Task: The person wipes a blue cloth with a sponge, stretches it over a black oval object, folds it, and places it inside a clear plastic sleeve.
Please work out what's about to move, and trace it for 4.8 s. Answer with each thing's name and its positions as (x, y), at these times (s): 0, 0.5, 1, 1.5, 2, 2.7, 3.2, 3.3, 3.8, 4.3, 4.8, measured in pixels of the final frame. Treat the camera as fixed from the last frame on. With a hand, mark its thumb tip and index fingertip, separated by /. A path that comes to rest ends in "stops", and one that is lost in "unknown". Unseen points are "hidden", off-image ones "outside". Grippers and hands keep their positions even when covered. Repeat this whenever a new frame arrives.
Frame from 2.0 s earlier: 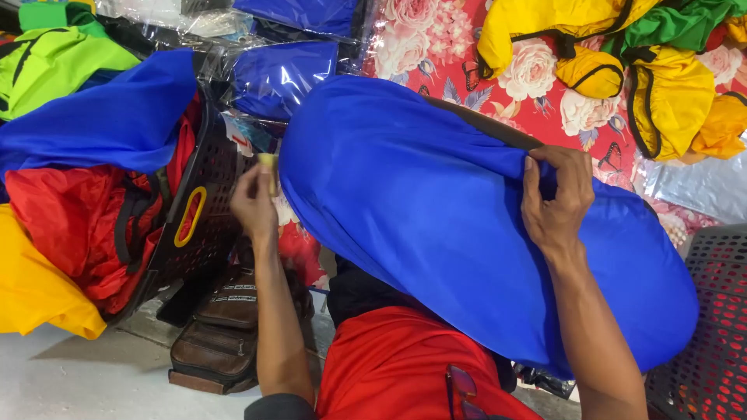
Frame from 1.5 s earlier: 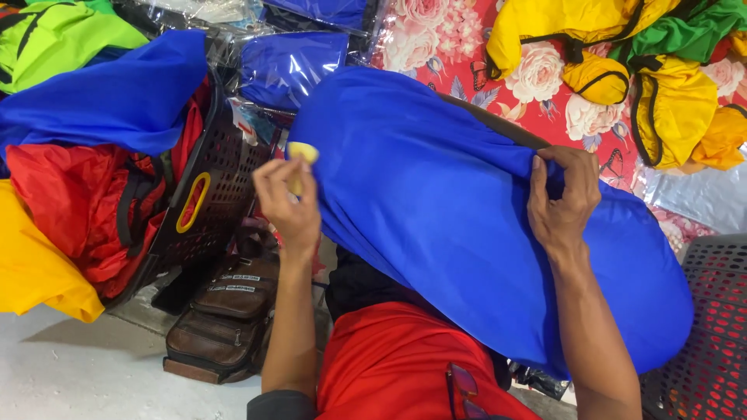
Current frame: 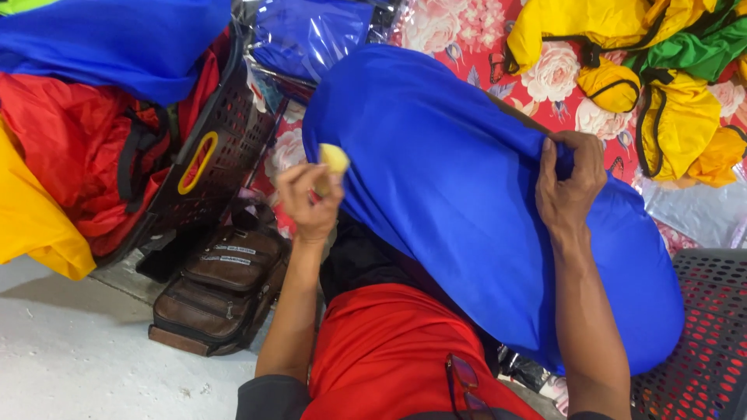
blue fabric seat cover: (481, 204) (476, 200) (476, 200) (479, 202) (481, 194) (494, 186) (504, 193) (507, 190) (504, 195) (504, 191) (517, 195)
small yellow sponge: (333, 162) (284, 165) (395, 220) (377, 200) (354, 174) (486, 268) (604, 307) (599, 307) (451, 260) (514, 275) (551, 337)
left hand: (334, 172)/(321, 164) (286, 171)/(277, 170) (395, 232)/(391, 235) (301, 168)/(301, 164) (349, 186)/(341, 191) (464, 281)/(475, 274) (488, 281)/(476, 279) (504, 270)/(494, 267) (505, 248)/(497, 237) (509, 240)/(498, 238) (511, 244)/(502, 239)
right hand: (552, 137)/(553, 140) (543, 132)/(546, 135) (544, 131)/(544, 134) (544, 133)/(545, 134) (552, 131)/(560, 130) (486, 279)/(496, 258) (596, 314)/(636, 312) (585, 313)/(631, 312) (461, 268)/(453, 257) (520, 284)/(515, 288) (563, 355)/(564, 347)

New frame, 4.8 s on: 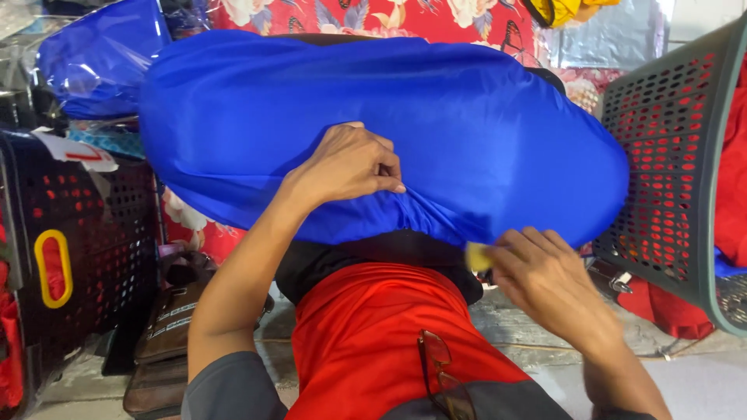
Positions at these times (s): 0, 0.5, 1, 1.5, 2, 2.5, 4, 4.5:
blue fabric seat cover: (385, 131) (381, 134) (385, 132) (377, 130) (388, 132) (393, 160) (405, 161) (400, 165)
small yellow sponge: (479, 257) (480, 245) (467, 260) (463, 232) (540, 259) (527, 178) (560, 128) (610, 94)
left hand: (400, 186)/(390, 185) (398, 188)/(386, 188) (404, 192)/(390, 188) (402, 190)/(389, 185) (408, 203)/(400, 198) (377, 268)/(375, 269) (271, 149)/(266, 156) (249, 159)/(252, 171)
right hand: (495, 269)/(493, 261) (492, 256)/(493, 259) (483, 277)/(472, 257) (474, 245)/(469, 244) (557, 271)/(541, 260) (528, 191)/(531, 184) (565, 145)/(562, 135) (620, 108)/(614, 96)

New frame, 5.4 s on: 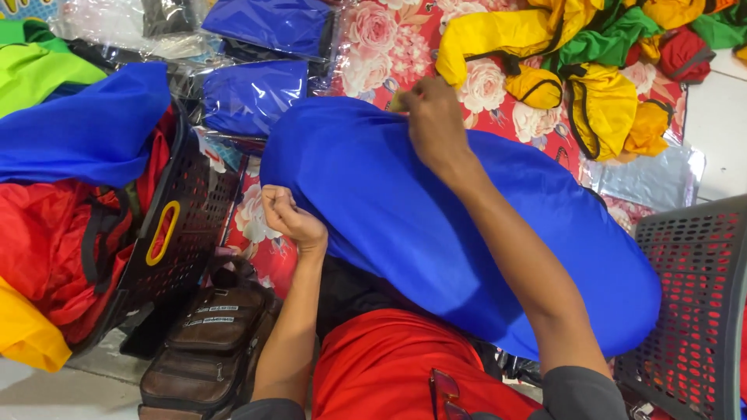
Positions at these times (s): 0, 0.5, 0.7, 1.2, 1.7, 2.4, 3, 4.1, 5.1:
blue fabric seat cover: (449, 222) (444, 220) (439, 219) (448, 225) (453, 230) (452, 232) (450, 229) (496, 259) (477, 257)
small yellow sponge: (399, 103) (619, 192) (704, 301) (662, 315) (636, 294) (634, 298) (635, 297) (636, 299) hidden
left hand: (278, 193)/(289, 209) (250, 192)/(255, 187) (261, 187)/(278, 178) (287, 153)/(304, 148) (264, 166)/(285, 162) (251, 176)/(262, 172) (247, 138)/(244, 159) (363, 175)/(359, 188) (306, 206)/(317, 189)
right hand: (403, 103)/(402, 99) (613, 193)/(636, 196) (706, 311)/(730, 308) (667, 325)/(683, 329) (636, 306)/(659, 308) (637, 310)/(656, 311) (638, 309)/(657, 310) (643, 309)/(657, 316) (616, 349)/(603, 345)

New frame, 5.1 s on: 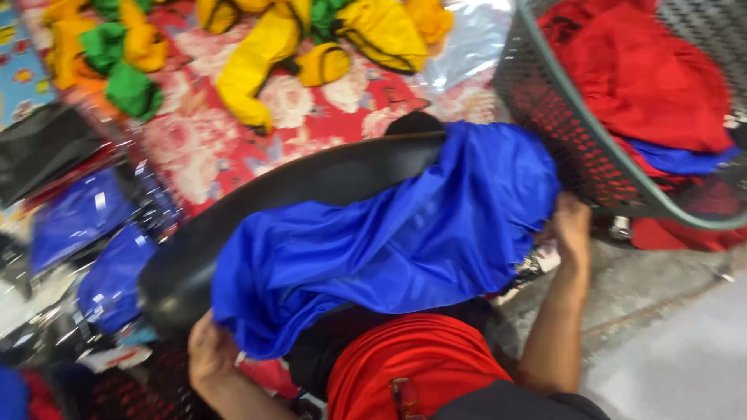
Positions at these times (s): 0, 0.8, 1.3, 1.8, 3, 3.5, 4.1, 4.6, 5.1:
blue fabric seat cover: (391, 239) (417, 243) (376, 236) (279, 292) (262, 170) (271, 194) (310, 216) (328, 225) (328, 222)
left hand: (224, 330)/(228, 304) (267, 304)/(268, 281) (204, 331)/(190, 321) outside outside outside (81, 382)/(86, 367) (165, 376)/(164, 377) (171, 374)/(163, 398)
right hand: (562, 204)/(553, 209) (587, 147)/(582, 162) (553, 106)/(545, 98) unknown

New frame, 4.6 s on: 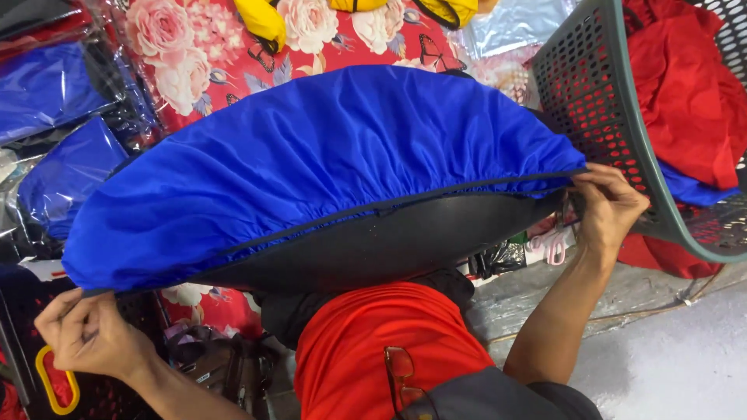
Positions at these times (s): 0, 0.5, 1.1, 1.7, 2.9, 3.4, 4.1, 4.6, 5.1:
blue fabric seat cover: (327, 163) (327, 160) (328, 158) (329, 159) (308, 158) (318, 153) (315, 153) (307, 158) (308, 158)
left hand: (108, 293)/(107, 293) (115, 291)/(102, 315) (121, 293)/(110, 311) (120, 292)/(106, 315) (53, 286)/(48, 275) (106, 276)/(90, 282) (94, 270)/(112, 271) (70, 279)/(92, 279) (96, 294)/(112, 273)
right hand: (571, 177)/(580, 177) (370, 216)/(376, 194) (373, 203)/(370, 200) (377, 218)/(375, 213) (375, 210)/(371, 213) (371, 207)/(365, 209) (251, 255)/(234, 247) (234, 242)/(227, 238) (233, 241)/(230, 239)

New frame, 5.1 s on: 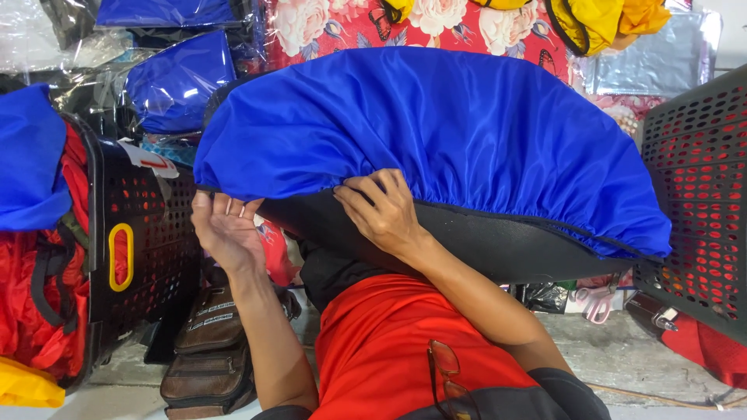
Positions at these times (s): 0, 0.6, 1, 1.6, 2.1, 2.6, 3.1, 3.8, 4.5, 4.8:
blue fabric seat cover: (432, 138) (442, 136) (452, 137) (463, 140) (502, 146) (515, 149) (509, 145) stops
left hand: (200, 198)/(214, 183) (240, 178)/(215, 179) (245, 181)/(222, 194) (286, 185)/(194, 167) (355, 180)/(320, 175) (410, 209)/(403, 202) (379, 185)/(384, 189) (383, 84)/(376, 65) (419, 29)/(412, 42) (424, 39)/(420, 47)
right hand: (339, 193)/(336, 190) (340, 197)/(344, 197) (351, 200)/(352, 193) (352, 205)/(357, 205) (365, 211)/(361, 196) (504, 189)/(510, 191) (520, 200)/(541, 200) (523, 212)/(546, 203) (512, 216)/(537, 202) (386, 236)/(389, 225)

